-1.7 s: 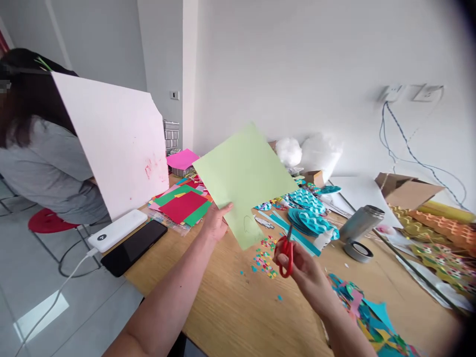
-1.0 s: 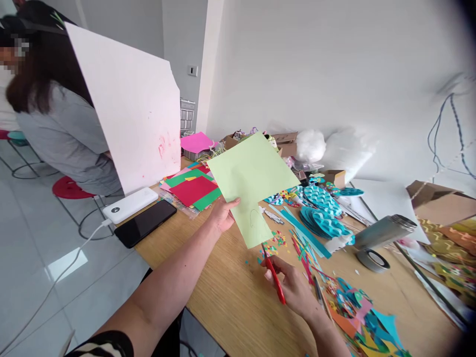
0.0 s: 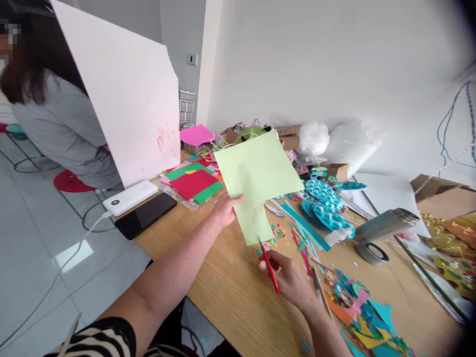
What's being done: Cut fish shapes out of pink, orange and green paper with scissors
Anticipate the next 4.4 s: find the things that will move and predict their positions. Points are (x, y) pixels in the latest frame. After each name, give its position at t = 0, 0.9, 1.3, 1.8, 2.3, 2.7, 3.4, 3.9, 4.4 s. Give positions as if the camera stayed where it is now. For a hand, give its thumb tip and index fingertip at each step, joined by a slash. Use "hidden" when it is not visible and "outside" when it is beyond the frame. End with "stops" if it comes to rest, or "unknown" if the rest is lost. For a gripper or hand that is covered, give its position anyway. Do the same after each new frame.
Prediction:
left hand: (248, 196)/(247, 190) (248, 197)/(246, 191) (249, 197)/(246, 191) (249, 197)/(246, 191) (249, 197)/(247, 191) (250, 200)/(248, 194) (250, 200)/(248, 196) (253, 208)/(250, 197) (253, 208)/(251, 198)

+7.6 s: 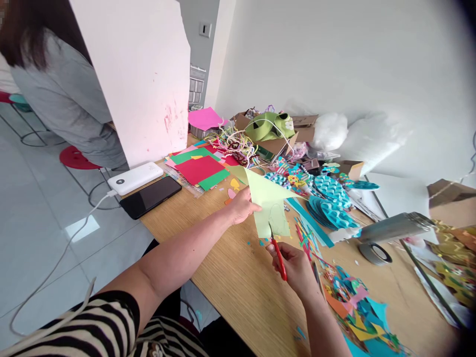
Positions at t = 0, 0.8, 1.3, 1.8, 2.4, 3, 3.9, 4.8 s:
large light green paper sheet: (267, 195) (268, 197) (270, 199) (270, 199) (272, 200) stops
left hand: (264, 211)/(266, 194) (267, 212)/(267, 197) (269, 214)/(270, 198) (268, 215)/(267, 200) (272, 206)/(269, 195) (270, 208)/(266, 195) (272, 212)/(270, 198) (276, 215)/(272, 201)

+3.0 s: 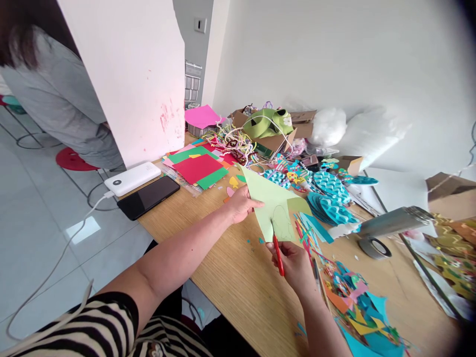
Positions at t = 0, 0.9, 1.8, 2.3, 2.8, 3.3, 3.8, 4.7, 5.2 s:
red-handled scissors: (277, 250) (278, 247) (280, 246) (280, 246) (281, 246) (282, 246) (282, 246) (280, 247) (286, 260)
left hand: (268, 206)/(265, 192) (271, 210)/(268, 196) (275, 213)/(270, 199) (275, 214)/(271, 200) (276, 207)/(269, 198) (276, 210)/(270, 200) (277, 210)/(274, 201) (273, 198)/(272, 197) (265, 191)/(263, 188)
right hand: (264, 242)/(271, 255) (264, 242)/(274, 256) (267, 240)/(272, 255) (267, 239)/(272, 256) (268, 239)/(272, 254) (272, 238)/(272, 258) (270, 238)/(272, 254) (268, 239)/(271, 257) (271, 260)/(277, 271)

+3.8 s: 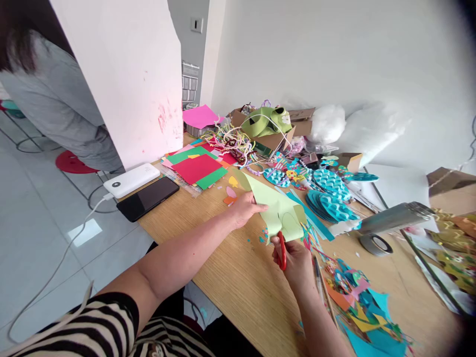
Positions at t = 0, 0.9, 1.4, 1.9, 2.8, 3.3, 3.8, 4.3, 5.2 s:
large light green paper sheet: (274, 201) (272, 200) (266, 195) (271, 205) (273, 211) (276, 212) (274, 211) (278, 214) (277, 216)
red-handled scissors: (282, 245) (280, 246) (286, 259) (297, 257) (324, 253) (320, 258) (299, 261) (308, 265) (303, 258)
left hand: (276, 209)/(273, 200) (272, 197)/(271, 196) (263, 190)/(262, 186) (269, 199)/(269, 196) (275, 207)/(274, 204) (276, 209)/(276, 205) (275, 216)/(276, 209) (278, 215)/(277, 214) (280, 217)/(278, 217)
right hand: (270, 236)/(272, 253) (268, 238)/(272, 256) (271, 259)/(277, 270) unknown

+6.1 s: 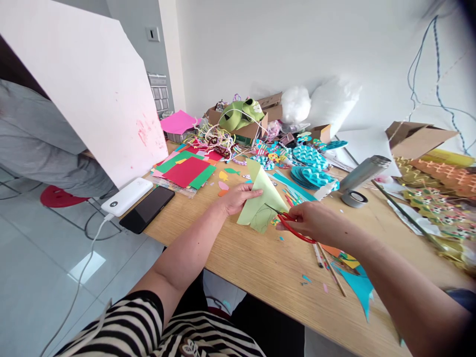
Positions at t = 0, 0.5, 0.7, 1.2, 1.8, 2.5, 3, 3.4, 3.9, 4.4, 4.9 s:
large light green paper sheet: (263, 193) (262, 192) (260, 189) (259, 185) (256, 174) (211, 119) (227, 147) (229, 167) (190, 148) (197, 147) (197, 148)
red-handled scissors: (288, 220) (287, 219) (290, 218) (289, 209) (284, 207) (290, 184) (283, 180) (277, 177) (249, 178) (227, 163) (223, 156)
small light green paper piece: hidden hidden hidden (278, 209) (265, 206) (272, 190) (267, 194) (262, 198) (255, 202) stops
left hand: (265, 193)/(265, 195) (264, 191)/(264, 192) (261, 186)/(261, 187) (254, 179)/(255, 179) (251, 172)/(251, 170) (211, 129)/(212, 117) (219, 151)/(225, 145) (219, 169)/(225, 169) (179, 151)/(186, 146) (175, 150)/(183, 142) (179, 161)/(179, 160)
right hand: (272, 221)/(297, 232) (272, 219)/(296, 229) (277, 221)/(301, 232) (273, 204)/(281, 207) (276, 204)/(279, 208) (275, 185)/(281, 184) unknown

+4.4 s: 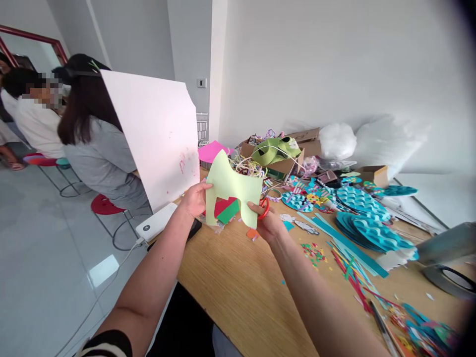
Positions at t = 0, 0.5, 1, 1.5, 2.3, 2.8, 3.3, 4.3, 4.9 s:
large light green paper sheet: (233, 185) (231, 182) (224, 179) (242, 169) (263, 196) (267, 192) (269, 199) (261, 199) (264, 201)
red-handled scissors: (264, 206) (256, 193) (257, 187) (253, 191) (300, 186) (315, 212) (313, 245) (301, 291) (304, 291)
left hand: (212, 187)/(219, 179) (211, 194)/(210, 192) (210, 189)/(210, 189) (235, 192)/(236, 193) (250, 208)/(263, 214) (258, 186)/(270, 181) (267, 194)/(279, 196) (258, 196)/(271, 198) (262, 199)/(274, 201)
right hand: (246, 203)/(247, 204) (246, 193)/(251, 192) (247, 185)/(253, 188) (239, 184)/(248, 189) (280, 179)/(289, 182) (291, 201)/(294, 207) (290, 241)/(300, 240) (287, 276)/(289, 296) (294, 274)/(291, 295)

